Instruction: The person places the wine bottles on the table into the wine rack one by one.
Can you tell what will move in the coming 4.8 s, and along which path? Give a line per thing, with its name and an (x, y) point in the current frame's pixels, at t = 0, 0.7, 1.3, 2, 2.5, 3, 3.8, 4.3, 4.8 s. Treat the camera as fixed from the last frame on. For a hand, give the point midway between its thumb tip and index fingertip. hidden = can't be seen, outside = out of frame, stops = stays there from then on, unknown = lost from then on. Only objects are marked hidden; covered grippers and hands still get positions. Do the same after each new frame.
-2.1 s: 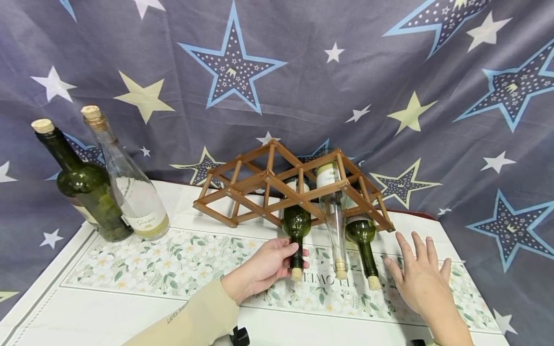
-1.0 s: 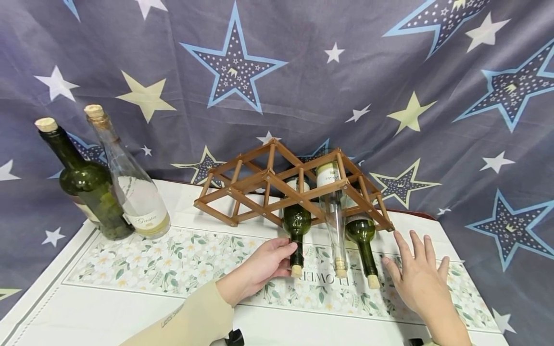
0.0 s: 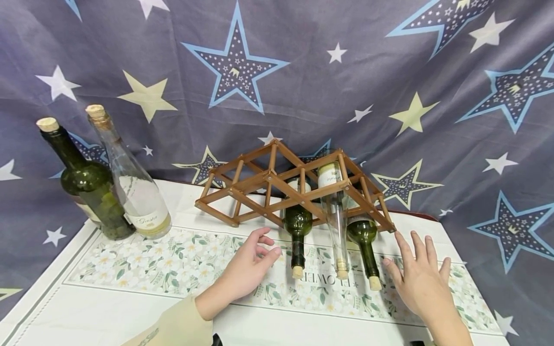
clear wine bottle with white and gold label: (133, 185) (133, 185) (133, 185) (133, 185) (133, 185) (133, 184) (140, 184) stops
left hand: (269, 237) (248, 231) (220, 222) (182, 204) (144, 189) (132, 181) (133, 182) (142, 184) (141, 185)

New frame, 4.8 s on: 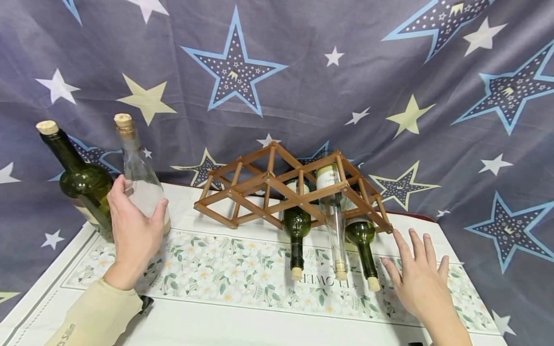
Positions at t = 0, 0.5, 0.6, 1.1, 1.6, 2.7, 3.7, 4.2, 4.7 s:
clear wine bottle with white and gold label: (143, 186) (142, 184) (142, 184) (145, 186) (150, 186) (173, 191) (201, 193) (215, 195) (231, 199)
left hand: (140, 187) (140, 186) (140, 186) (145, 189) (149, 189) (175, 193) (204, 193) (217, 195) (229, 199)

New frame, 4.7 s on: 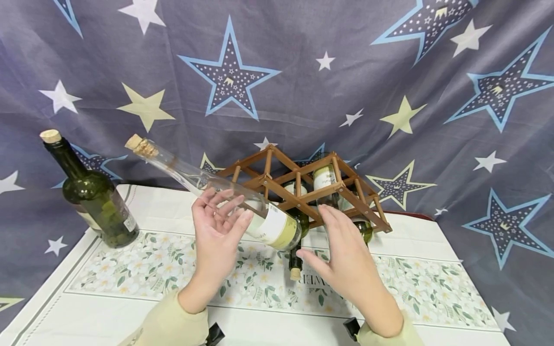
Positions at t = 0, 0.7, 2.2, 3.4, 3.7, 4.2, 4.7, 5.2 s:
clear wine bottle with white and gold label: (229, 201) (237, 207) (254, 213) (264, 211) (268, 211) (266, 216) (263, 222) (261, 226)
left hand: (227, 201) (235, 206) (247, 214) (238, 228) (235, 230) (223, 219) (226, 218) (229, 222)
right hand: (301, 226) (284, 230) (300, 223) (310, 220) (312, 220) (311, 223) (307, 226) (306, 227)

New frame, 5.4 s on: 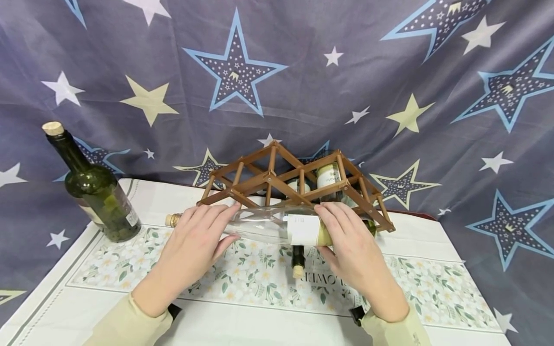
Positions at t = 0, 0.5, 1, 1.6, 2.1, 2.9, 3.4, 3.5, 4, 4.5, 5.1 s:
clear wine bottle with white and gold label: (266, 225) (265, 226) (263, 225) (251, 228) (238, 231) (226, 236) (221, 236) (221, 236) (221, 237) (230, 242) (240, 249)
left hand: (233, 220) (234, 223) (232, 222) (218, 228) (206, 235) (195, 243) (191, 245) (191, 246) (191, 250) (199, 259) (210, 276)
right hand: (310, 226) (310, 226) (311, 224) (317, 225) (334, 228) (364, 231) (378, 237) (381, 238) (388, 243) stops

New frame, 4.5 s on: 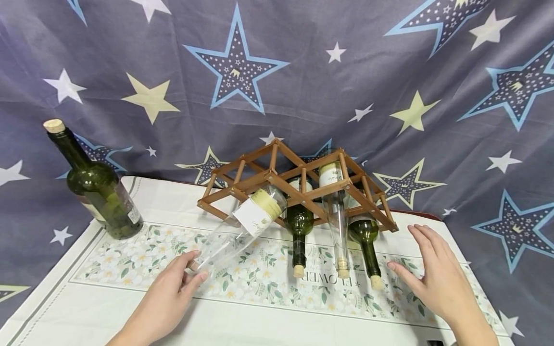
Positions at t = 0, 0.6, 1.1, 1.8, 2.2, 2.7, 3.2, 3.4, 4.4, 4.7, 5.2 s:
clear wine bottle with white and gold label: (230, 240) (240, 248) (247, 251) (255, 248) (258, 244) (262, 235) (264, 225) (266, 218) (267, 201) (267, 199) (268, 196)
left hand: (200, 258) (211, 274) (223, 285) (236, 283) (242, 278) (248, 269) (254, 256) (256, 251) (257, 229) (260, 226) (261, 221)

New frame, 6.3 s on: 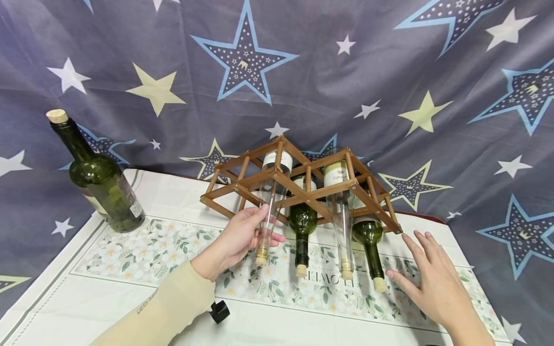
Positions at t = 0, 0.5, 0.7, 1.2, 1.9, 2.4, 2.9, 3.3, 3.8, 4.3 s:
left hand: (266, 212) (261, 212) (255, 210) (247, 211) (222, 211) (191, 206) (158, 205) (134, 204) (109, 200) (103, 192)

